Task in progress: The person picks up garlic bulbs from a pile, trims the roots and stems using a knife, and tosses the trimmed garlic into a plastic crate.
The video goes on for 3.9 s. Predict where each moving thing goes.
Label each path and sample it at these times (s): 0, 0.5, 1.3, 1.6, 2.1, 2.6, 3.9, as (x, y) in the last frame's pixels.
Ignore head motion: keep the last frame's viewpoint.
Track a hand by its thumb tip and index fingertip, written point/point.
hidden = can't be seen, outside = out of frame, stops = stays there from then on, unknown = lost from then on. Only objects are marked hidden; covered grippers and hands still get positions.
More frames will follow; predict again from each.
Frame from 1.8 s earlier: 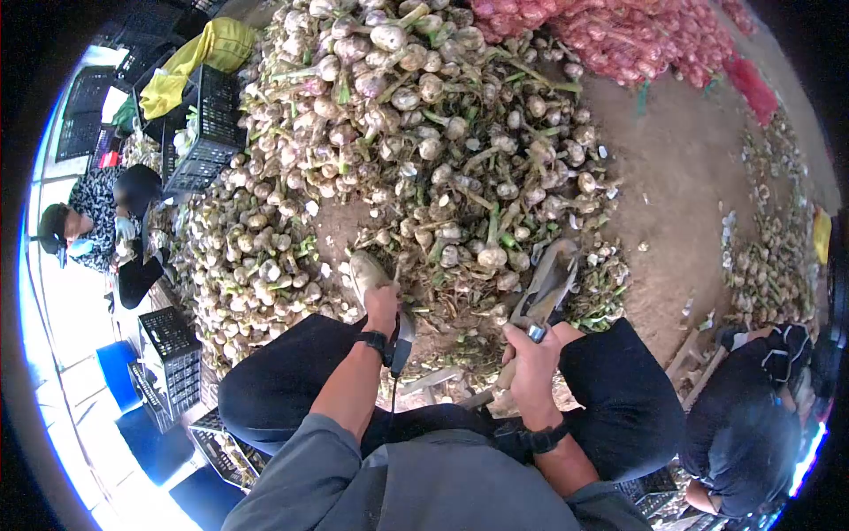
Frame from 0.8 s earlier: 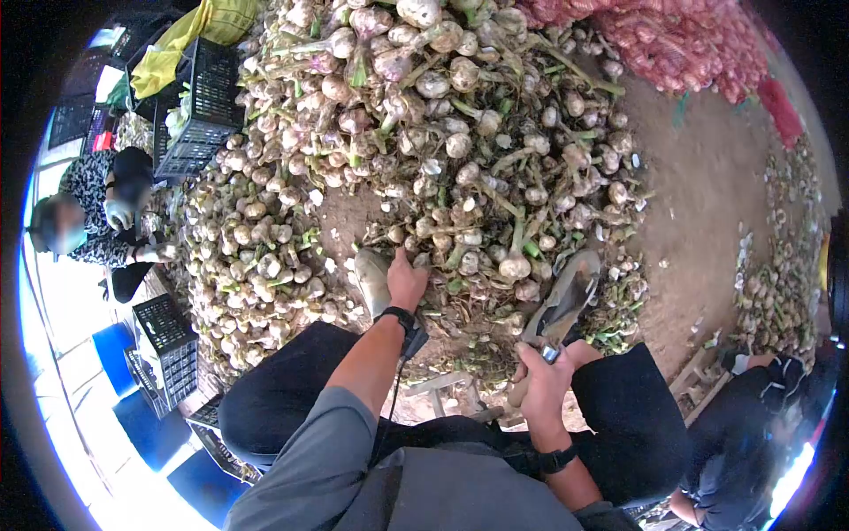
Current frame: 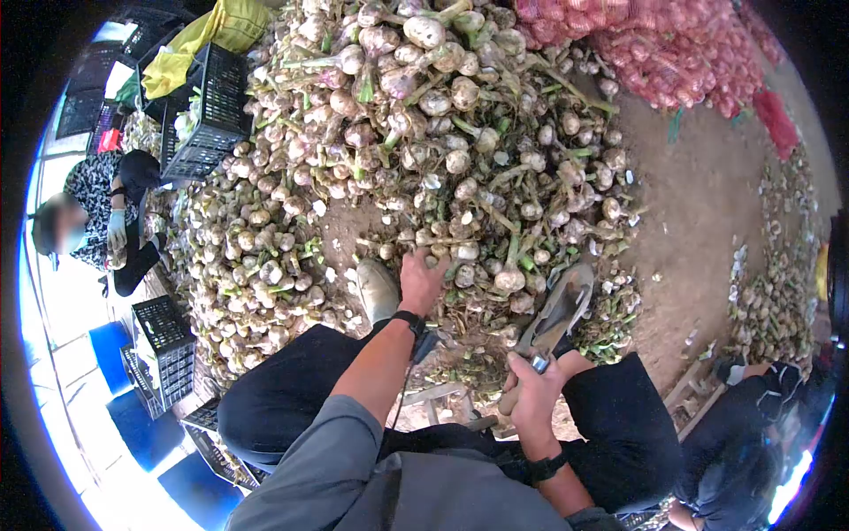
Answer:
cleaver knife with wooden handle: (548, 339) (545, 344) (467, 372) (483, 377) (509, 353) (512, 331) (492, 364)
handful of small garlic bulbs: (427, 263) (386, 273) (212, 479) hidden hidden hidden hidden
small garlic bulb with stem: hidden hidden hidden hidden (361, 262) (345, 258) (276, 406)
left hand: (446, 258)/(423, 250) (378, 258)/(388, 256) (193, 475)/(199, 468) (196, 469)/(196, 470) (345, 290)/(342, 271) (352, 258)/(341, 243) (286, 404)/(280, 397)
right hand: (512, 355)/(522, 353) (506, 362)/(516, 360) (443, 388)/(449, 380) (451, 386)/(460, 376) (480, 375)/(492, 370) (482, 364)/(497, 347) (472, 386)/(483, 373)

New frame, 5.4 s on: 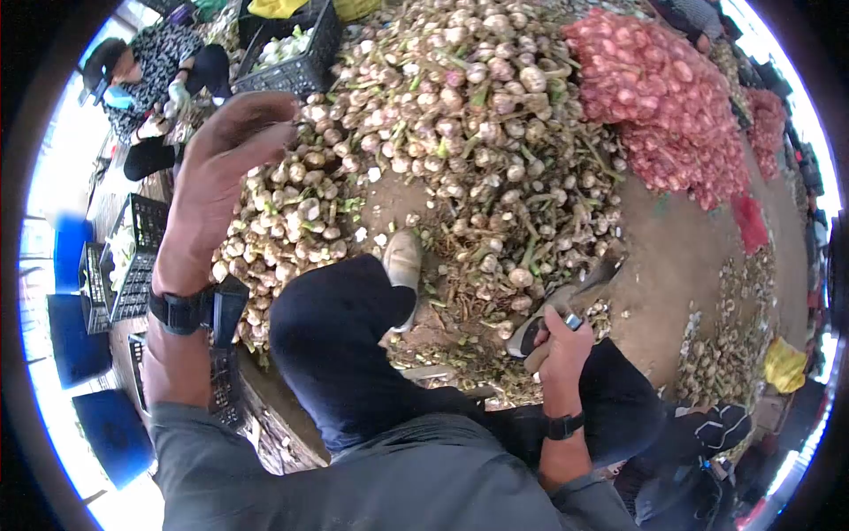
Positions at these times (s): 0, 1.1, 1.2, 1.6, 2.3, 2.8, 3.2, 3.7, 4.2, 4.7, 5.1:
cleaver knife with wooden handle: (581, 297) (580, 295) (578, 293) (536, 325) (494, 336) (517, 310) (550, 301) (545, 313) (510, 296) (540, 309) (570, 294)
large white garlic bulb: hidden (514, 286) (527, 297) (501, 306) (491, 314) (492, 322) (500, 310) (519, 320) (490, 306) (445, 276) hidden
left hand: (279, 132)/(289, 116) (496, 298)/(495, 282) (516, 316)/(519, 295) (512, 337)/(514, 308) (490, 339)/(498, 322) (500, 347)/(507, 328) (496, 327)/(497, 300) (525, 318)/(525, 299) (501, 319)/(509, 301) (451, 268)/(444, 259) (248, 181)/(261, 183)
right hand: (549, 308)/(556, 309) (557, 299)/(557, 304) (550, 304)/(551, 307) (529, 346)/(537, 340) (513, 361)/(525, 352) (531, 347)/(541, 335) (528, 329)/(521, 327) (538, 322)/(520, 317) (521, 330)/(528, 322) (520, 326)/(529, 335) (540, 305)/(541, 311)

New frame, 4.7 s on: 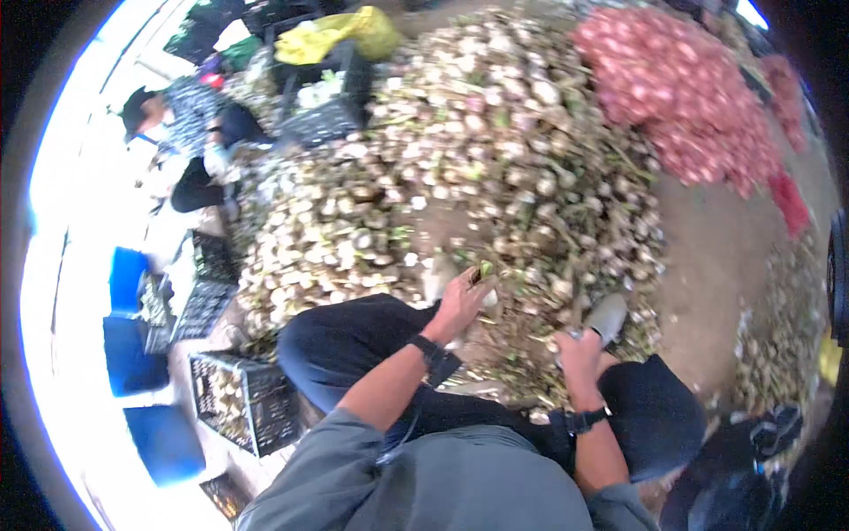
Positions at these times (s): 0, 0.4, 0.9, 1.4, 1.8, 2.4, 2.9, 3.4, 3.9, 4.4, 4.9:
cleaver knife with wooden handle: (577, 316) (601, 297) (642, 313) (619, 307) (594, 302) (587, 316) (508, 337) (555, 316) (567, 312) (573, 299) (567, 317)
garlic bulb with stem: hidden hidden hidden (525, 296) (541, 339) (514, 306) (505, 317) (509, 321) (512, 314) (505, 326) (489, 310)
left hand: (487, 282)/(481, 274) (297, 214)/(310, 215) (534, 287)/(543, 271) (537, 301)/(527, 286) (553, 364)/(554, 323) (534, 332)/(521, 290) (512, 357)/(513, 308) (523, 355)/(518, 324) (516, 334)/(536, 308) (527, 335)/(525, 323) (510, 317)/(506, 299)
right hand: (558, 333)/(568, 342) (572, 310)/(574, 316) (621, 312)/(623, 317) (595, 312)/(595, 320) (573, 313)/(569, 319) (564, 339)/(572, 336) (534, 364)/(543, 355) (562, 347)/(568, 334) (552, 327)/(544, 332) (555, 324)/(557, 328) (551, 341)/(557, 349)

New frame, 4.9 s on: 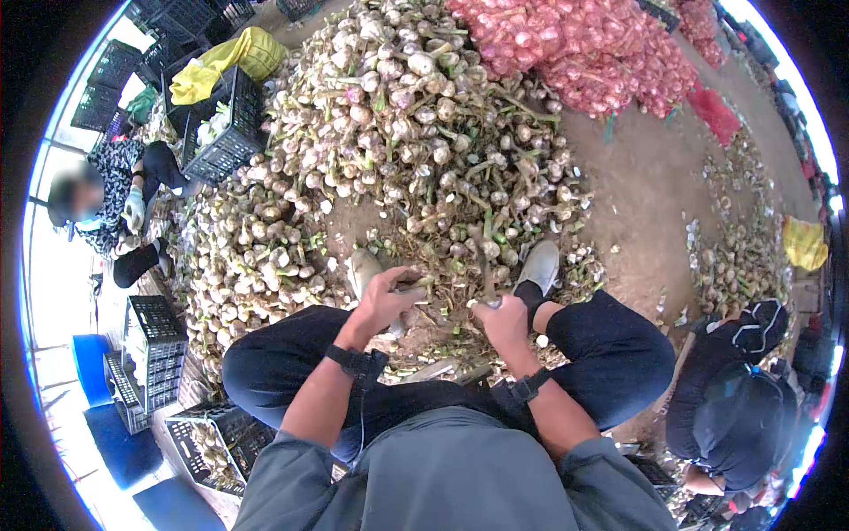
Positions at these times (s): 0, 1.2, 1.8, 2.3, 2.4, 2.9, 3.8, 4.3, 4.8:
cleaver knife with wooden handle: (487, 276) (539, 255) (491, 246) (434, 311) (432, 313) (442, 307) (425, 330) (477, 277) (508, 265)
garlic bulb with stem: hidden (418, 220) (456, 287) (429, 306) (428, 308) (424, 305) (432, 305) (435, 288) (422, 303)
left hand: (424, 292)/(417, 276) (436, 230)/(429, 226) (468, 310)/(463, 273) (451, 314)/(449, 302) (449, 317)/(447, 304) (445, 316)/(444, 300) (437, 326)/(440, 312) (450, 306)/(446, 287) (417, 277)/(439, 273)
right hand: (476, 305)/(487, 311) (509, 269)/(513, 272) (473, 278)/(472, 287) (461, 334)/(467, 322) (460, 335)/(466, 323) (465, 325)/(471, 312) (468, 338)/(472, 326) (474, 315)/(477, 309) (480, 285)/(478, 289)

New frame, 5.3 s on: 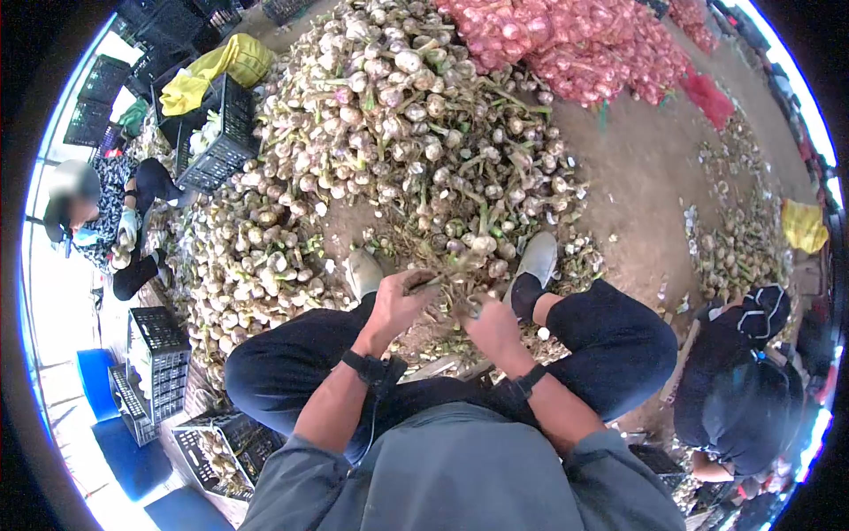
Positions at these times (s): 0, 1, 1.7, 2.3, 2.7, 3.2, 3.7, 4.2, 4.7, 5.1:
cleaver knife with wooden handle: (459, 292) (465, 271) (553, 243) (513, 247) (495, 256) (478, 260) (424, 311) (418, 313) (478, 271) (427, 317)
garlic bulb with stem: (413, 288) (352, 271) hidden hidden hidden hidden hidden hidden hidden hidden
round garlic bulb with stem: hidden hidden hidden (459, 270) (456, 294) (437, 295) (432, 291) (431, 297) (418, 303) (424, 299)
left hand: (435, 289)/(432, 280) (353, 262)/(354, 262) (433, 259)/(428, 237) (429, 288)/(431, 287) (443, 326)/(439, 300) (447, 317)/(442, 289) (435, 311)/(432, 283) (438, 315)/(435, 291) (432, 315)/(427, 299) (437, 319)/(434, 300)
right hand: (464, 311)/(476, 302) (458, 305)/(465, 311) (531, 256)/(532, 265) (492, 267)/(496, 277) (475, 280)/(475, 284) (467, 290)/(472, 287) (452, 329)/(464, 320) (451, 331)/(462, 322) (481, 301)/(489, 294) (455, 329)/(459, 314)

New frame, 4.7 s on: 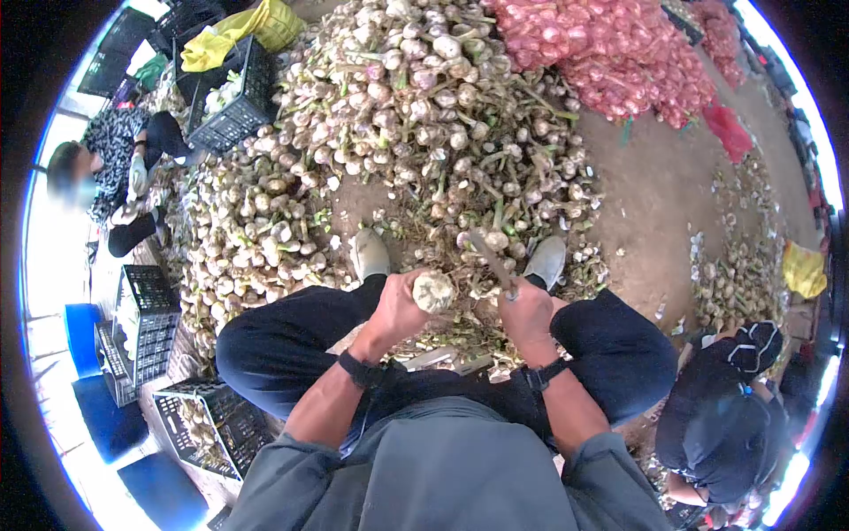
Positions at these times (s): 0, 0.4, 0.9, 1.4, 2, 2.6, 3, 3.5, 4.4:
cleaver knife with wooden handle: (495, 265) (441, 306) (452, 306) (492, 268) (486, 276) (475, 281) (492, 269) (601, 247) (543, 253)
round garlic bulb with stem: (432, 291) (438, 288) (430, 310) (460, 298) (439, 280) (417, 269) (356, 255) hidden hidden
left hand: (446, 304)/(441, 288) (449, 309)/(448, 290) (441, 338)/(454, 313) (463, 300)/(468, 265) (462, 282)/(457, 268) (441, 274)/(438, 261) (360, 247)/(364, 247) (367, 239)/(366, 221) (462, 289)/(454, 283)
right hand: (494, 296)/(502, 290) (468, 321)/(474, 307) (482, 322)/(486, 311) (480, 288)/(468, 294) (476, 299)/(481, 288) (477, 312)/(486, 307) (476, 300)/(485, 305) (566, 250)/(570, 255) (519, 269)/(520, 273)

